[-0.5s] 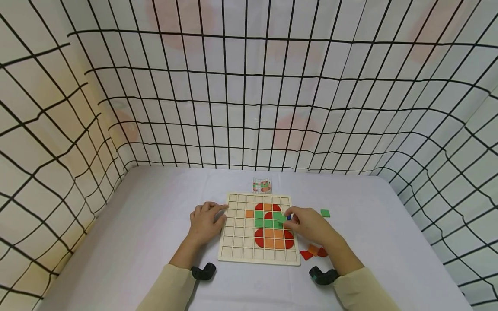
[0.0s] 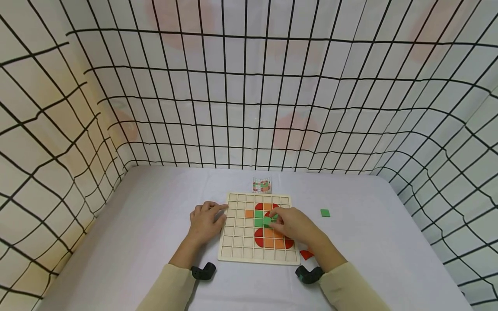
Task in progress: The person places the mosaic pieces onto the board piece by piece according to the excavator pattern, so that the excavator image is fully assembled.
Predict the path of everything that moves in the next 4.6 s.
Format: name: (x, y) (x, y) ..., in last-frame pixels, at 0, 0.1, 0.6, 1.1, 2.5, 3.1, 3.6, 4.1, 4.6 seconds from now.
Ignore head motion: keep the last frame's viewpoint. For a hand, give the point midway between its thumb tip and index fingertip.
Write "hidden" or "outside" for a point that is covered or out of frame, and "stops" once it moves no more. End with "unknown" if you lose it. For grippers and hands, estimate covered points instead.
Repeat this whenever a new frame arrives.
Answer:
green square tile: (267, 221) (264, 221) (250, 221) (244, 215) (240, 213) stops
right hand: (272, 223) (269, 222) (256, 221) (250, 216) (246, 213) (266, 214) (290, 224) (317, 237) (333, 249)

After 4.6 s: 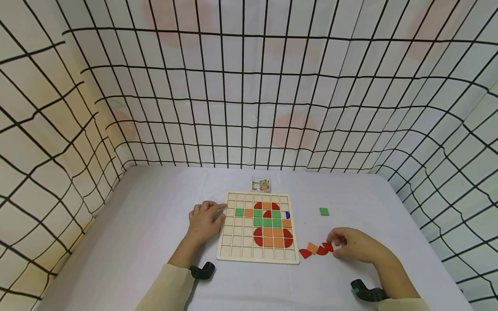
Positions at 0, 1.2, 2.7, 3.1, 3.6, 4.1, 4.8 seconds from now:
red quarter-circle tile: (328, 247) (320, 236) (271, 225) (259, 224) (243, 220) (233, 215) (231, 211)
right hand: (332, 248) (324, 239) (274, 227) (264, 226) (247, 221) (238, 215) (235, 212)

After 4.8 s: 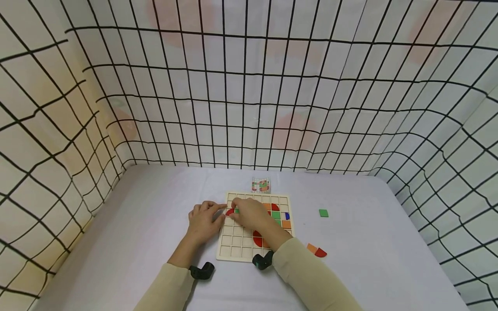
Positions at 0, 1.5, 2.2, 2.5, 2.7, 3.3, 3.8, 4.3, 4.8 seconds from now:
green square tile: (324, 213) (324, 213) (323, 213) (322, 212) (322, 213) (316, 213) (299, 210) (280, 213) (263, 218)
right hand: (234, 212) (278, 213) (326, 214) (327, 214) (328, 215) (321, 215) (304, 214) (285, 216) (268, 220)

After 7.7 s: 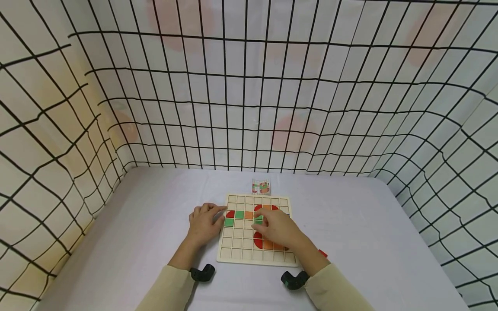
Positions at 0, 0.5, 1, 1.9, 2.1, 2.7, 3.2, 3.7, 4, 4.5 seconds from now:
orange square tile: (312, 250) (312, 250) (312, 250) (311, 249) (310, 247) (297, 245) (280, 242) (261, 241) (251, 239) (236, 237)
right hand: (256, 222) (287, 231) (312, 245) (316, 251) (315, 249) (300, 246) (285, 244) (265, 242) (254, 241) (240, 238)

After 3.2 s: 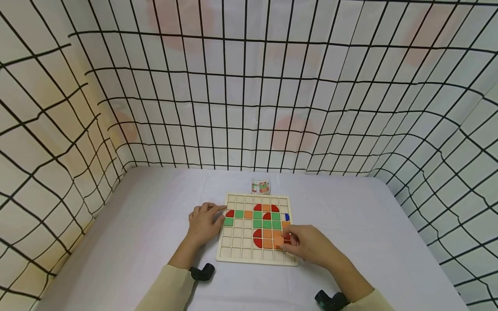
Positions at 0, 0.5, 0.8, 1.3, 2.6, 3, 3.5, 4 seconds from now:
orange square tile: (279, 241) (260, 240) (251, 238) (235, 236) (227, 231) stops
right hand: (284, 243) (265, 241) (254, 240) (240, 237) (235, 231) (248, 234) (271, 239) (299, 243)

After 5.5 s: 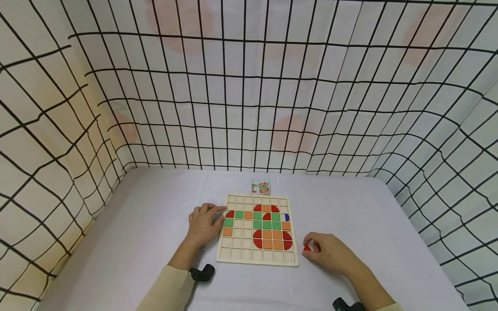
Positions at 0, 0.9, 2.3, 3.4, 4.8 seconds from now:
red quarter-circle tile: (307, 249) (310, 255) (285, 252) (244, 247) (227, 240)
right hand: (306, 250) (312, 258) (290, 256) (249, 250) (232, 242)

